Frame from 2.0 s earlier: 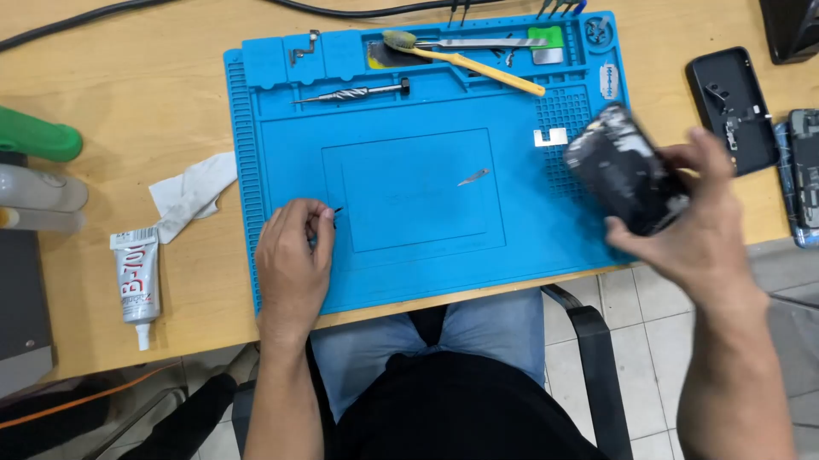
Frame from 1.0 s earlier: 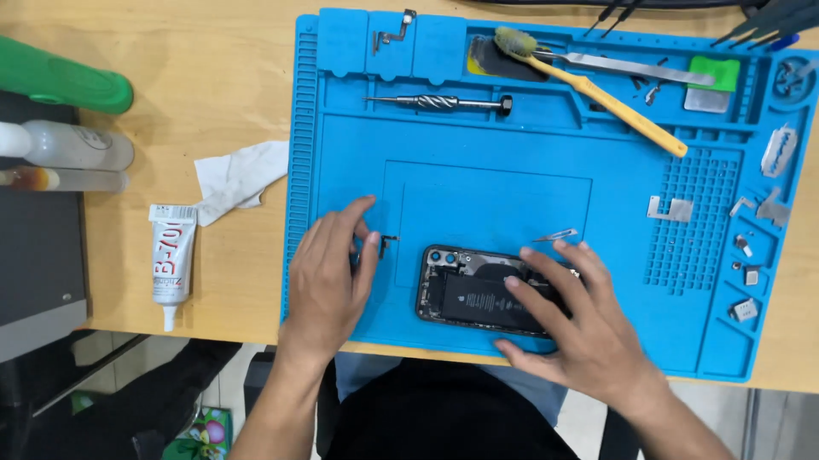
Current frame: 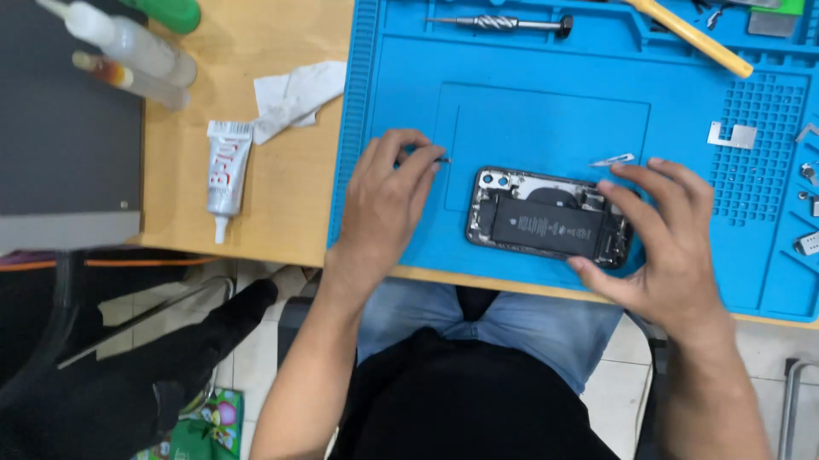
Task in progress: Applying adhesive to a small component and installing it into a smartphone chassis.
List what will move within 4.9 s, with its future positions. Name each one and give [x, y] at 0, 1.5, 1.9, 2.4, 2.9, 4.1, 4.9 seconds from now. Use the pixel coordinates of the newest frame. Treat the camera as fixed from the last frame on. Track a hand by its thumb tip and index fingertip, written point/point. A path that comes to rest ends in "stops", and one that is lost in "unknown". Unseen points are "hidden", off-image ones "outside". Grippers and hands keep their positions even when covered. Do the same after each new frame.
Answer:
small black flex cable: [433, 158] [524, 181] [528, 191] [529, 169] [520, 170] [418, 173] [422, 163]
left hand: [438, 165]/[442, 150] [493, 182]/[496, 165] [504, 196]/[499, 182] [505, 165]/[500, 169] [503, 163]/[500, 168] [394, 174]/[394, 176] [365, 171]/[380, 158]
right hand: [568, 256]/[604, 186] [552, 180]/[556, 186] [555, 187]/[561, 192] [556, 165]/[562, 172] [558, 176]/[575, 141] [806, 194]/outside [662, 182]/[658, 188]

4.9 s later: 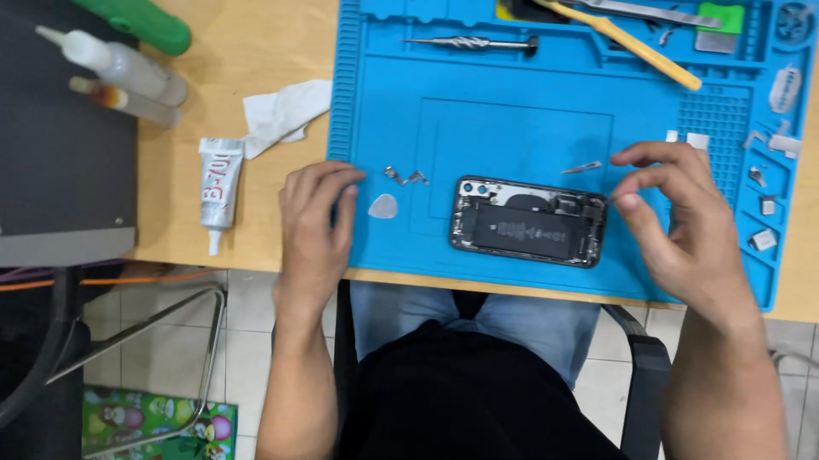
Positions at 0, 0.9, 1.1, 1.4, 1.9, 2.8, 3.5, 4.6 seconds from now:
small black flex cable: [404, 178] [420, 183] [442, 213] [482, 245] [478, 233] [361, 204] stops
left hand: [351, 186]/[364, 174] [388, 187]/[398, 191] [418, 222]/[423, 228] [448, 255]/[449, 265] [440, 236]/[447, 247] [491, 162]/[488, 161] [458, 215]/[459, 208] [370, 311]/[383, 322]
right hand: [622, 192]/[619, 198] [460, 188]/[452, 161] [464, 228]/[467, 163] [479, 254]/[483, 210] [507, 248]/[513, 206] [638, 232]/[634, 222] [640, 237]/[633, 224] unknown

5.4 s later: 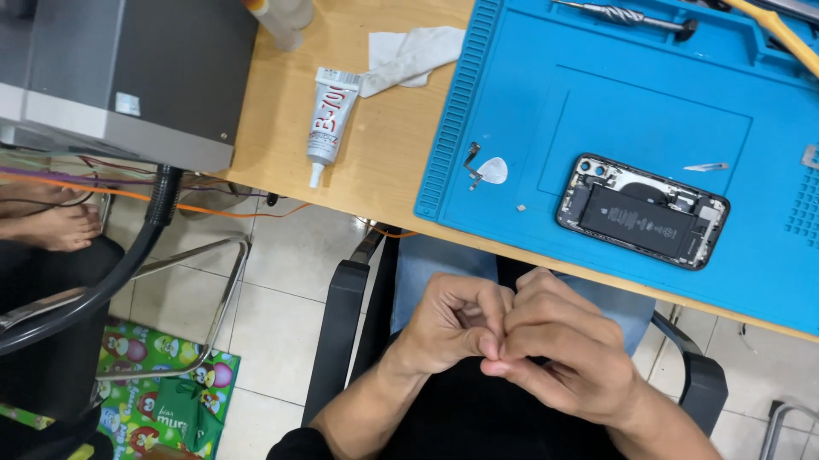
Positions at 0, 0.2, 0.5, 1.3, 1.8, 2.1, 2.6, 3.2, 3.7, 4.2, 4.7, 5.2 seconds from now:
B-7000 glue tube: [331, 115] [331, 115] [319, 124] [617, 294] [679, 268] [673, 266] [610, 242] [587, 240] [587, 241] [587, 243] [717, 248] [714, 264]
white glue cap with pin: [316, 175] [316, 175] [295, 183] [524, 288] [462, 196] [463, 201] [465, 208] stops
left hand: [495, 347]/[491, 341] [421, 236]/[398, 227] [312, 172]/[293, 155] [534, 285]/[533, 275] [482, 187]/[477, 186] [502, 193]/[510, 202] [519, 197]/[519, 202] [518, 194]/[515, 201] [517, 193]/[514, 201] [519, 194]/[516, 202] stops
right hand: [481, 364]/[495, 351] [471, 336]/[489, 334] [439, 338]/[450, 341] [616, 290]/[580, 272] [704, 257]/[659, 246] [675, 260]/[642, 232] [607, 229]/[574, 216] [578, 232]/[563, 217] [578, 234]/[564, 217] [578, 237]/[564, 219] [742, 256]/[714, 218] [737, 257]/[700, 230]

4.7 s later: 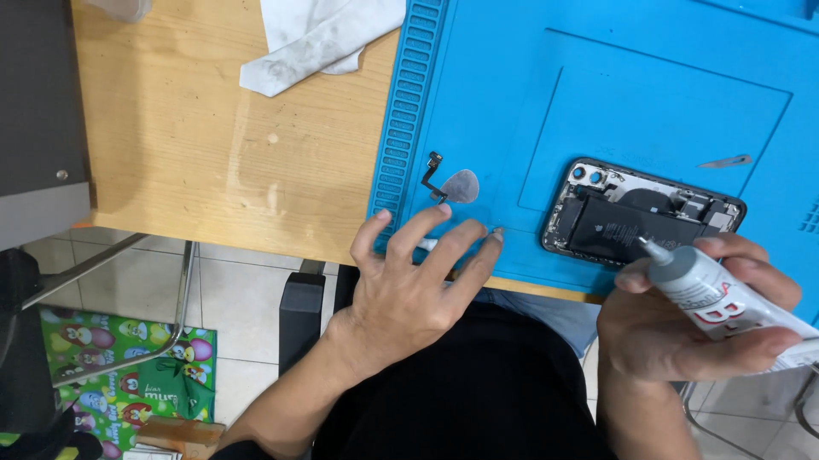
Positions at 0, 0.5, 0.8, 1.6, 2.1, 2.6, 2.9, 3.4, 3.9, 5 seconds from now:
B-7000 glue tube: [736, 307] [736, 317] [739, 320] [772, 381] outside outside outside [696, 407] [610, 373] [279, 116]
white glue cap with pin: [427, 244] [427, 244] [427, 244] [510, 327] [618, 395] [618, 394] [607, 385] [562, 377] [505, 388] [209, 181]
left hand: [492, 232]/[493, 243] [500, 235]/[497, 249] [497, 235]/[498, 252] [526, 346]/[524, 323] [666, 442]/[667, 402] [663, 438]/[666, 401] [644, 416]/[656, 389] [571, 419]/[561, 372] [501, 408]/[498, 392] [422, 171]/[439, 145]
right hand: [773, 337]/[734, 264] [758, 316]/[711, 268] [763, 321]/[718, 268] [787, 398]/[725, 338] outside/[760, 383] outside/[759, 389] outside/[752, 376] [645, 438]/[635, 367] [574, 423]/[547, 354] [547, 274]/[562, 252]

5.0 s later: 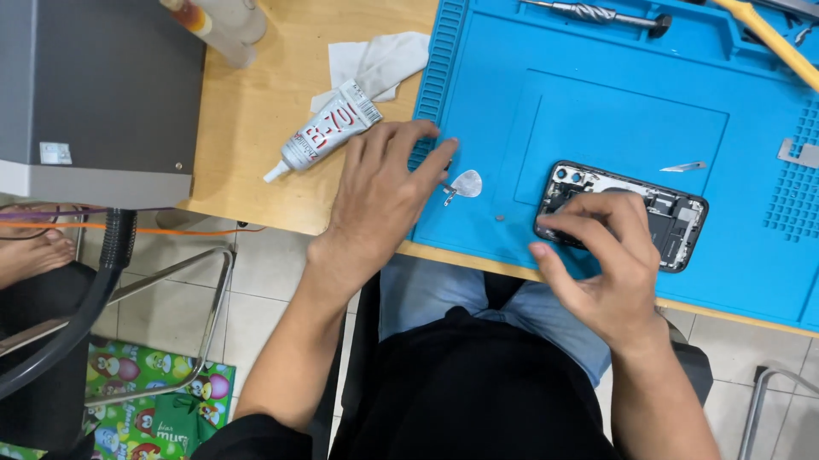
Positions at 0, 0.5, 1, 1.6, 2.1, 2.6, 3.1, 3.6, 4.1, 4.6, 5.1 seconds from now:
open smartphone chassis with battery: [622, 216] [622, 216] [622, 216] [622, 216] [622, 216] [622, 216] [622, 216] [622, 216] [624, 219] [562, 121] [544, 119]
small black flex cable: [447, 187] [506, 239] [548, 262] hidden hidden hidden hidden [609, 335] [641, 318] [667, 377] [672, 326]
left hand: [435, 168]/[447, 142] [491, 232]/[487, 214] [534, 253]/[524, 217] [488, 296]/[490, 295] [497, 288]/[500, 285] [529, 290]/[529, 288] [573, 320]/[574, 336] [660, 339]/[659, 283] [601, 264]/[679, 173] [545, 171]/[592, 55] [536, 169]/[568, 68]
right hand: [532, 237]/[543, 220] [526, 268]/[538, 231] [565, 251]/[561, 245] [628, 311]/[619, 309] [608, 298]/[603, 294] [578, 309]/[576, 300] [578, 344]/[587, 338] [631, 342]/[627, 339] [675, 331]/[661, 332] [705, 360]/[729, 384] [708, 332]/[698, 329]

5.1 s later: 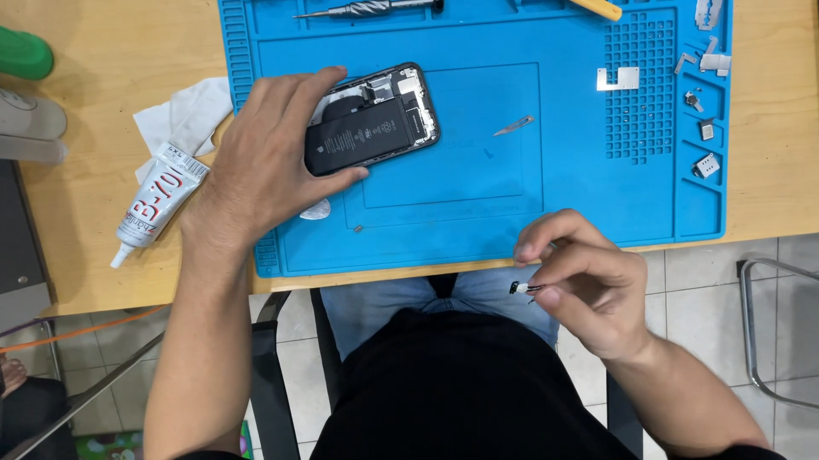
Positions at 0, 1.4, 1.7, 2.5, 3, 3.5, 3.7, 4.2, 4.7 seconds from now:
small black flex cable: [527, 289] [478, 297] [507, 256] [432, 254] [407, 245] [400, 248] [401, 264] [383, 274] [377, 233]
left hand: [366, 174]/[342, 72] [472, 308]/[472, 282] [328, 240]/[327, 224] [358, 230]/[351, 225] [358, 246]/[348, 226] [358, 243]/[347, 234] [361, 277]/[364, 248] [365, 291]/[371, 274] [317, 261]/[308, 245]
right hand: [538, 291]/[532, 290] [497, 307]/[487, 295] [511, 256]/[514, 253] [442, 249]/[444, 249] [420, 242]/[418, 247] [409, 254]/[413, 253] [411, 271]/[415, 269] [408, 294]/[398, 233] [377, 238]/[363, 195]

